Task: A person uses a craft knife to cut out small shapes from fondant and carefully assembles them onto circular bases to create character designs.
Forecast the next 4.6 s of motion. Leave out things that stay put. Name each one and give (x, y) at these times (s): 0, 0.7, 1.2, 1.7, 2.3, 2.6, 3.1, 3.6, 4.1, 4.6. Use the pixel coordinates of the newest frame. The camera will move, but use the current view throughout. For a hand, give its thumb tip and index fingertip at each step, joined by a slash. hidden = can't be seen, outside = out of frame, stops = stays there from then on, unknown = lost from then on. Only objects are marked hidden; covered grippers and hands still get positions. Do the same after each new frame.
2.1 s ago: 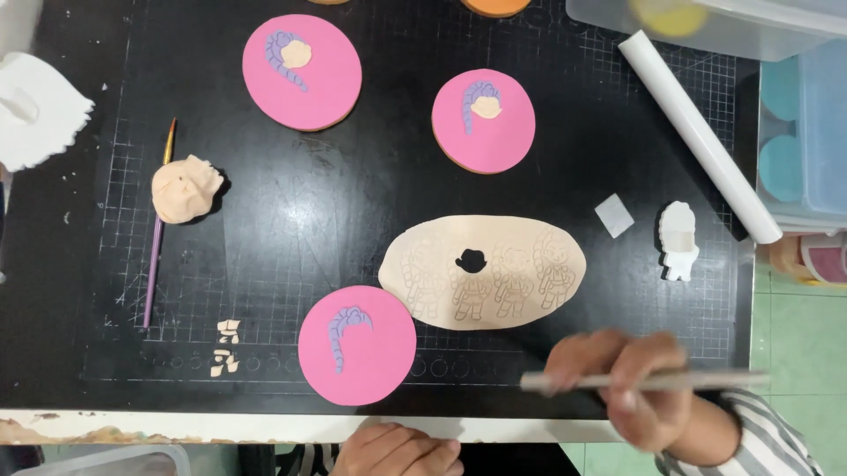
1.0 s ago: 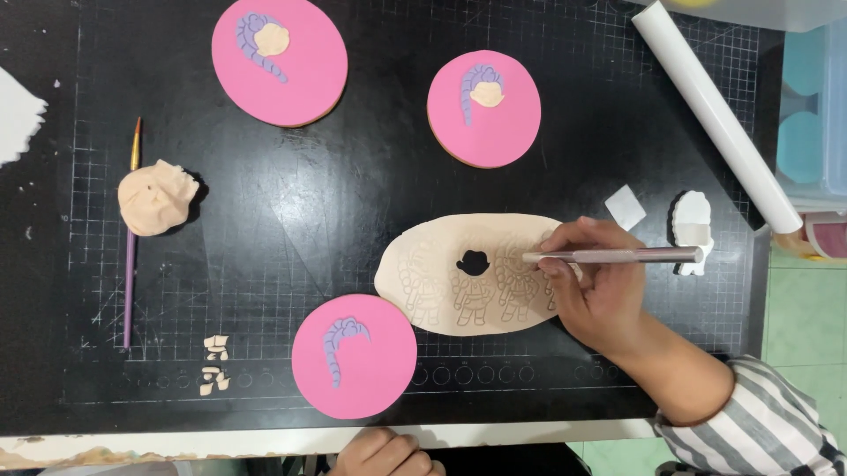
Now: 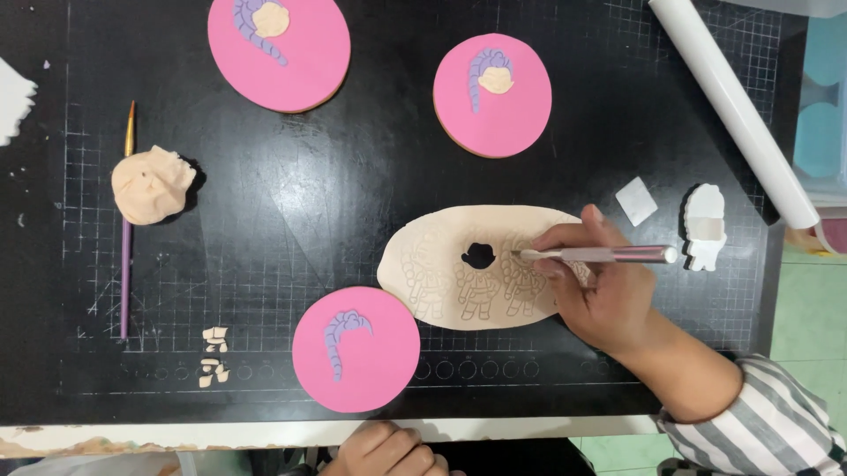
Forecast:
silver craft knife: (594, 254) (585, 266) (583, 279) (556, 353) (560, 354) (565, 354) (574, 353) (575, 357) (576, 360) (584, 358)
left hand: (452, 454)/(425, 462) (467, 466)/(422, 468) (467, 465)/(424, 466) (471, 463)/(428, 465) (426, 431)/(425, 459) stops
right hand: (547, 260)/(589, 210) (546, 265)/(536, 253) (547, 275)/(537, 259) (546, 347)/(543, 334) (546, 340)/(551, 342) (547, 344)/(554, 343) (562, 334)/(564, 341) (557, 341)/(561, 339) (557, 346)/(562, 344) (568, 345)/(570, 342)

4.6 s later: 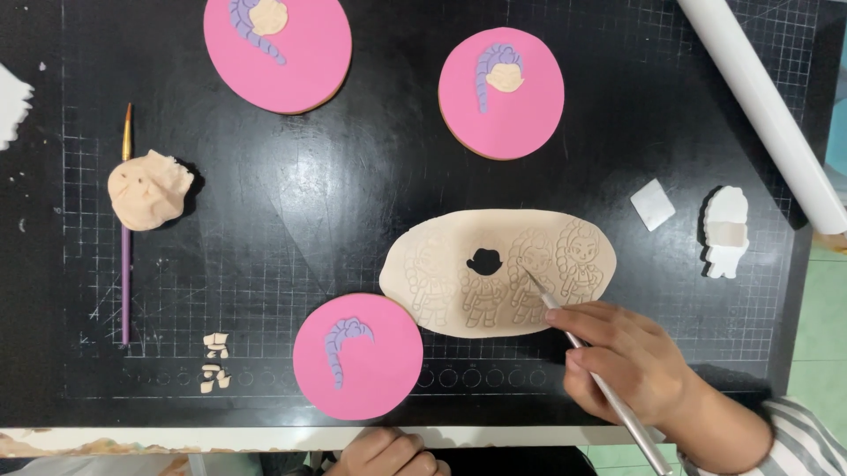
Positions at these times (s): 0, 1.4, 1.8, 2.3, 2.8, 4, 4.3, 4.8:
silver craft knife: (592, 372) (632, 354) (637, 353) (649, 345) (718, 388) (675, 209) stops
left hand: (428, 440)/(426, 466) (419, 434)/(420, 465) (423, 435)/(425, 466) (468, 468)/(434, 462) outside/(443, 474) (478, 455)/(438, 475) (460, 449)/outside (468, 444)/outside
right hand: (576, 357)/(577, 355) (604, 344)/(614, 335) (609, 340)/(616, 336) (619, 334)/(624, 332) (642, 387)/(669, 380) (631, 216)/(655, 206) stops

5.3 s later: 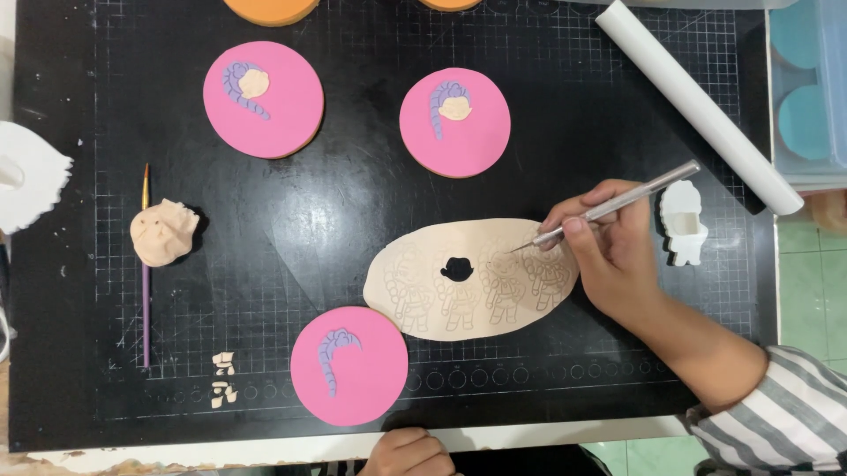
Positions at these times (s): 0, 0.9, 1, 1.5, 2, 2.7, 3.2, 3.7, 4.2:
silver craft knife: (605, 209) (602, 201) (598, 202) (596, 201) (594, 199) (565, 181) stops
left hand: (459, 449)/outside (460, 454)/outside (461, 458)/outside (463, 459)/outside (462, 459)/outside (459, 462)/outside (471, 475)/outside outside outside
right hand: (570, 219)/(584, 206) (575, 209)/(586, 196) (571, 212)/(583, 196) (570, 211)/(581, 196) (565, 212)/(574, 194) (541, 201)/(542, 173) (536, 201)/(536, 172) stops

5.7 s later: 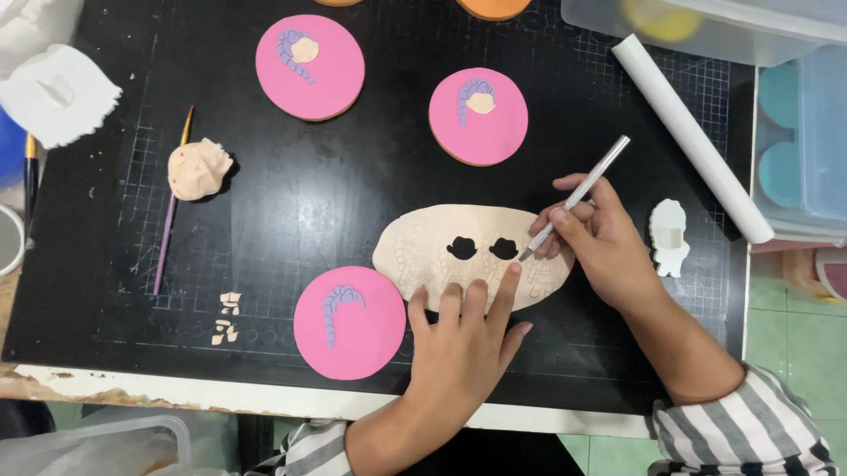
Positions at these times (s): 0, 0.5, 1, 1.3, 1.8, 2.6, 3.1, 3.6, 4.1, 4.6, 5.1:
silver craft knife: (573, 200) (566, 220) (444, 255) (440, 252) (423, 257) (434, 256) (428, 261) (476, 331) (400, 323) (394, 320) (396, 316)
small peach fondant face piece: (506, 270) (490, 294) (370, 321) (368, 318) (358, 329) stops
left hand: (526, 320)/(513, 267) (489, 359)/(483, 319) (395, 371)/(321, 323) (405, 374)/(319, 330) (405, 384)/(313, 329) (404, 383)/(353, 333) (405, 382)/(353, 334) (404, 388)/(340, 349) (393, 386)/(335, 354) stops
right hand: (555, 208)/(555, 190) (548, 229)/(548, 206) (420, 272)/(437, 255) (415, 269)/(432, 252) (399, 277)/(411, 256) (406, 277)/(421, 254) (399, 281)/(414, 259) (448, 344)/(478, 324) (367, 344)/(379, 333) stops

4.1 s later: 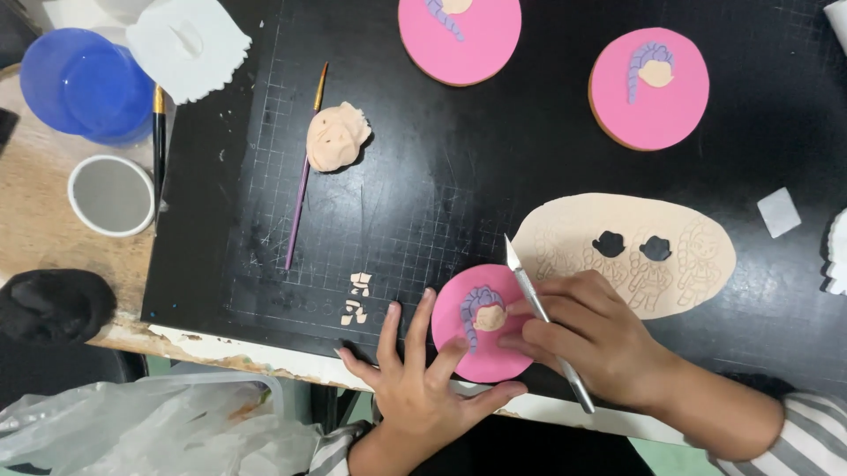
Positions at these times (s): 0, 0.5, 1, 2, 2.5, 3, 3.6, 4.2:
silver craft knife: (548, 324) (542, 321) (542, 316) (582, 397) (578, 392) (573, 386) stops
left hand: (528, 386)/(464, 346) (528, 382)/(465, 344) (527, 381)/(467, 346) (529, 380)/(460, 351) (529, 382)/(462, 347) (530, 381)/(465, 345) (532, 383)/(484, 337) (532, 383)/(483, 324)
right hand: (506, 342)/(525, 333) (502, 334)/(519, 332) (506, 335)/(518, 330) (577, 403)/(558, 389) (570, 399)/(552, 383) (562, 397)/(542, 375) (555, 392)/(536, 372) (555, 390)/(536, 371)

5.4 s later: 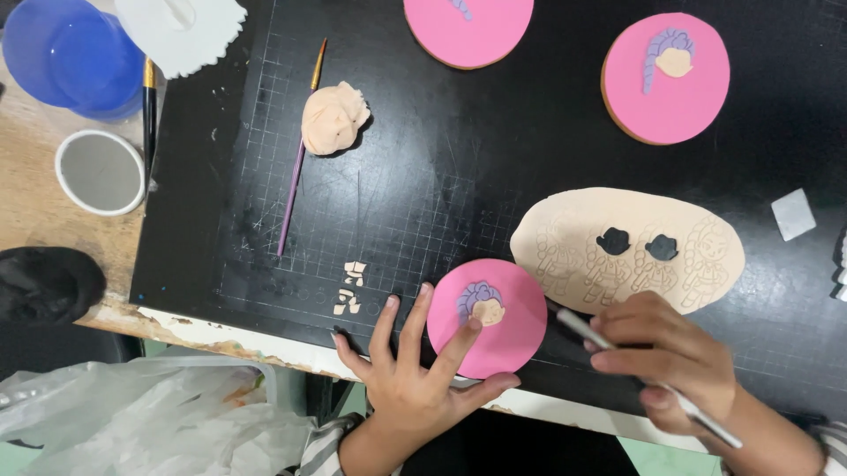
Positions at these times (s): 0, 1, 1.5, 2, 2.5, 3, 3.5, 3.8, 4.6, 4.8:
silver craft knife: (642, 372) (550, 306) (553, 332) (560, 326) (536, 323) (527, 330) (534, 323) (526, 327) stops
left hand: (523, 378)/(476, 313) (517, 381)/(489, 320) (520, 381)/(490, 327) (522, 381)/(480, 322) (525, 375)/(472, 322) stops
right hand: (650, 397)/(598, 364) (509, 349)/(535, 335) (507, 349)/(539, 356) (513, 346)/(542, 350) (499, 364)/(525, 348) (495, 383)/(521, 359) (511, 396)/(512, 354) (511, 396)/(509, 352) (522, 402)/(513, 341) (523, 409)/(515, 346)

